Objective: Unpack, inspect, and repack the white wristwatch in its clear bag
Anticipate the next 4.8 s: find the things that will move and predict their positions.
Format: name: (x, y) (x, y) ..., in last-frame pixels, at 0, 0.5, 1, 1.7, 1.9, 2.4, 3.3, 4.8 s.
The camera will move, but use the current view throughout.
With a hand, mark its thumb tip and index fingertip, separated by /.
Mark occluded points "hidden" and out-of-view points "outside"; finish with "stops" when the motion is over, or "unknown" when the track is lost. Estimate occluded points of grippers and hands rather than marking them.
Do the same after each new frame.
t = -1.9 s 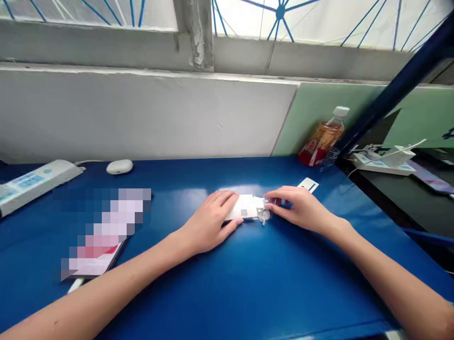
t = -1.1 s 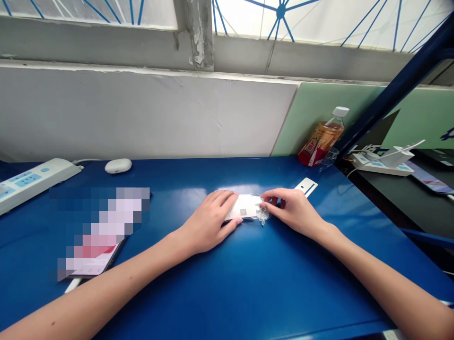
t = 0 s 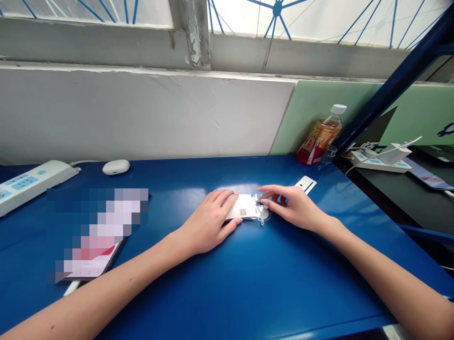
right hand: (266, 201)/(257, 192) (267, 200)/(261, 195) (260, 214)/(254, 202) (265, 207)/(255, 198) (265, 206)/(256, 198) (264, 206)/(257, 197) (266, 206)/(257, 198) (258, 209)/(251, 205)

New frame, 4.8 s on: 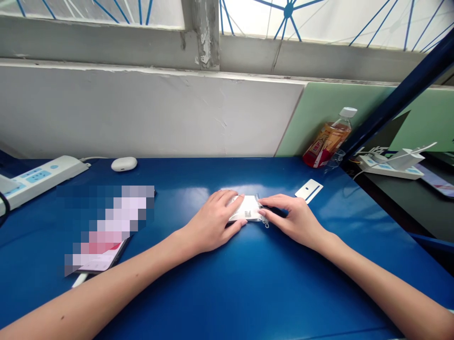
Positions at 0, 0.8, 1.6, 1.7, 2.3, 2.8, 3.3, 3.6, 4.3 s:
clear plastic bag with white card and tag: (248, 208) (246, 208) (251, 211) (252, 207) (262, 226) (257, 222) (256, 227) stops
left hand: (246, 221)/(248, 199) (245, 221)/(246, 200) (244, 222)/(253, 204) (243, 220)/(250, 202) (250, 239)/(252, 195) (250, 242)/(248, 194) (240, 214)/(244, 200) (237, 211)/(243, 201) (232, 205)/(240, 202)
right hand: (263, 211)/(256, 206) (259, 225)/(249, 205) (270, 208)/(262, 202) (275, 204)/(269, 200) (267, 197)/(266, 203) (263, 225)/(256, 192) (263, 243)/(254, 195) stops

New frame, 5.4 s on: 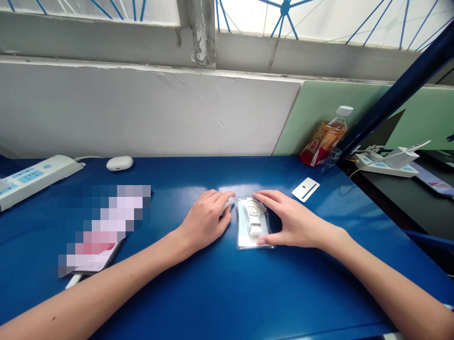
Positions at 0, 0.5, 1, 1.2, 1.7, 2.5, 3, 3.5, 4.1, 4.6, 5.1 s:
clear plastic bag with white card and tag: (253, 227) (254, 226) (246, 210) (246, 208) (245, 209) (248, 212) (246, 211) stops
left hand: (228, 207)/(236, 197) (242, 219)/(248, 195) (233, 210)/(244, 195) (242, 219)/(243, 197) (244, 224)/(242, 195) (242, 226)/(244, 198) (243, 227)/(241, 196) (243, 226)/(239, 196) stops
right hand: (260, 242)/(252, 197) (258, 241)/(252, 199) (261, 214)/(258, 199) (262, 217)/(257, 195) (262, 225)/(253, 196) (265, 203)/(258, 195) (261, 227)/(255, 203) (267, 209)/(260, 203) (270, 210)/(256, 203) (270, 210)/(259, 206) (272, 208)/(269, 209)

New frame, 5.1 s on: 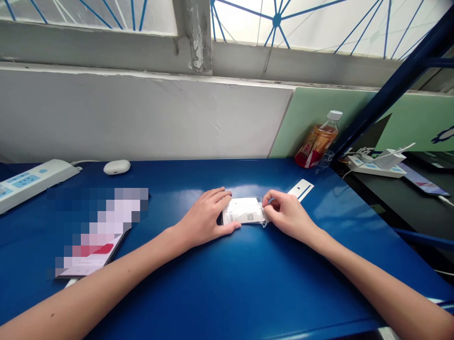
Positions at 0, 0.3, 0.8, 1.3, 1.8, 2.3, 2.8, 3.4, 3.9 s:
white wristwatch: hidden hidden hidden hidden (264, 199) (264, 201) (266, 201) (267, 202) (268, 190)
right hand: (268, 209)/(265, 211) (270, 206)/(265, 208) (265, 209)/(257, 206) (260, 208)/(253, 205) (271, 203)/(266, 198) (262, 209)/(258, 198) (264, 208)/(264, 199) (263, 214)/(259, 201) (276, 188)/(269, 186)

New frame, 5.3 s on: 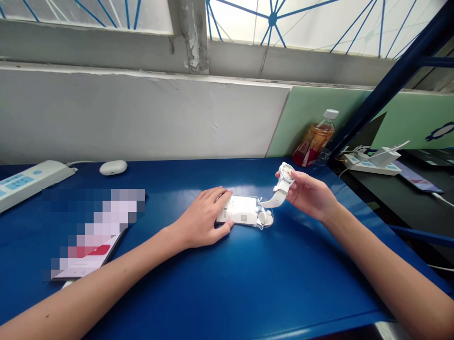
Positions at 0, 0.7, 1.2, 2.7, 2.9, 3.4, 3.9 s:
white wristwatch: (284, 178) (281, 184) (285, 178) (264, 162) (272, 163) (270, 163) (268, 164)
left hand: (231, 221)/(234, 193) (263, 235)/(271, 206) (297, 208)/(301, 229) (268, 188)/(281, 199) (276, 187)/(280, 191) (286, 196)/(289, 207) (282, 200)/(284, 202)
right hand: (289, 171)/(277, 177) (285, 181)/(273, 187) (289, 167)/(274, 174) (269, 151)/(245, 152) (274, 142)/(262, 144) (259, 156)/(245, 152) (277, 140)/(246, 149)

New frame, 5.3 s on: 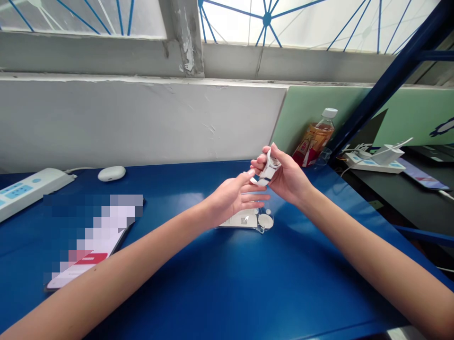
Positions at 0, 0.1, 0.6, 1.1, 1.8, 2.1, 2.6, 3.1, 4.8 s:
white wristwatch: (270, 168) (265, 168) (262, 173) (262, 181) (264, 184) (265, 179) (262, 174) (264, 192) (270, 204)
left hand: (255, 168)/(266, 178) (263, 177)/(269, 177) (281, 200)/(278, 197) (281, 201)/(277, 207) (280, 201)/(276, 210) (278, 193)/(276, 206) (269, 193)/(261, 210) (254, 195)/(255, 193) unknown
right hand: (272, 143)/(266, 151) (267, 146)/(255, 158) (260, 152)/(246, 161) (266, 149)/(247, 156) (268, 147)/(242, 160) (269, 145)/(247, 156) (254, 156)/(246, 163) (267, 181)/(263, 189) (277, 196)/(270, 198)

